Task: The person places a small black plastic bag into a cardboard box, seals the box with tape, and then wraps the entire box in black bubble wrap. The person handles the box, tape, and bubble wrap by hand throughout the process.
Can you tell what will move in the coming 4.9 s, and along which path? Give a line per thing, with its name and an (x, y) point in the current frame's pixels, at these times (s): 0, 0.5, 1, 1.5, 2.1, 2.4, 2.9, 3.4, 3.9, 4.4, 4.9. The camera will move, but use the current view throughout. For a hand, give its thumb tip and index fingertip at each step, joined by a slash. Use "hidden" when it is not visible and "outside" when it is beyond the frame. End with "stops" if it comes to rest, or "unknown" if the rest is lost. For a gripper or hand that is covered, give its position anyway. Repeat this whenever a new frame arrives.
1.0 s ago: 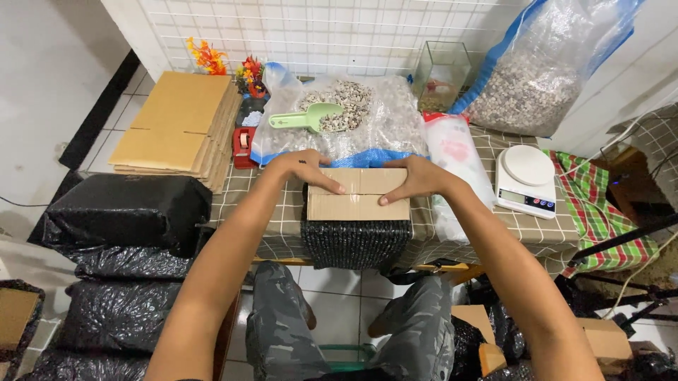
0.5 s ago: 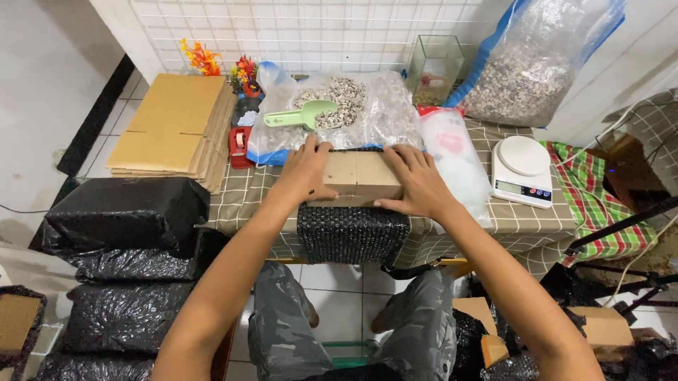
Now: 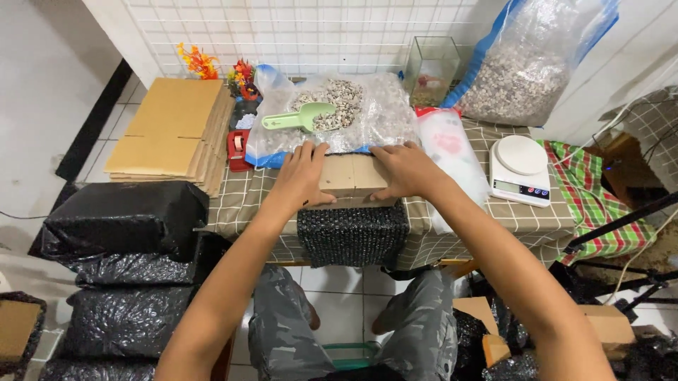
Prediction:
small cardboard box: (351, 179) (352, 183) (352, 200) (356, 205) (358, 205) (352, 203) hidden hidden hidden hidden hidden
black bubble wrap sheet: (352, 233) (351, 225) (352, 214) (356, 211) (358, 211) (352, 208) (352, 203) (354, 191) (357, 189) (357, 188) (354, 200)
left hand: (331, 200)/(326, 146) (334, 200)/(333, 158) (336, 209)/(334, 183) (338, 203)/(335, 196) (335, 194)/(340, 184) (337, 194)/(338, 152) (335, 211)/(332, 150) (334, 209)/(341, 165) (335, 206)/(345, 173) (336, 217)/(344, 179) (339, 230)/(346, 201)
right hand: (376, 198)/(373, 148) (379, 199)/(375, 158) (376, 207)/(376, 185) (378, 205)/(380, 199) (372, 195)/(374, 158) (367, 199)/(361, 165) (374, 215)/(361, 154) (375, 211)/(363, 169) (385, 205)/(365, 174) (378, 200)/(370, 174) (378, 209)/(370, 159)

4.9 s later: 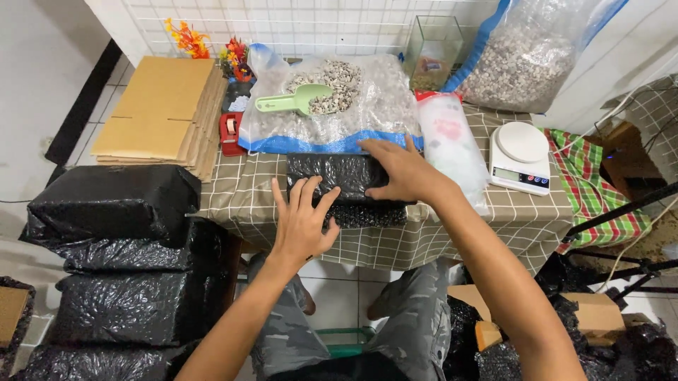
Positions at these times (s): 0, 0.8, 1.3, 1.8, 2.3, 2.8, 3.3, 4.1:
black bubble wrap sheet: (345, 186) (343, 196) (373, 144) (344, 174) (344, 175) (340, 173) stops
left hand: (329, 216)/(338, 188) (337, 230)/(339, 227) (376, 195)/(355, 158) (334, 207)/(351, 184) (321, 194)/(329, 151) (316, 193)/(332, 162) (353, 204)/(335, 159) (344, 187)/(334, 148)
right hand: (370, 197)/(364, 146) (362, 228)/(351, 190) (368, 198)/(378, 179) (367, 204)/(369, 174) (365, 199)/(362, 162) (337, 193)/(344, 152) (341, 196)/(345, 157) (348, 186)/(343, 158)

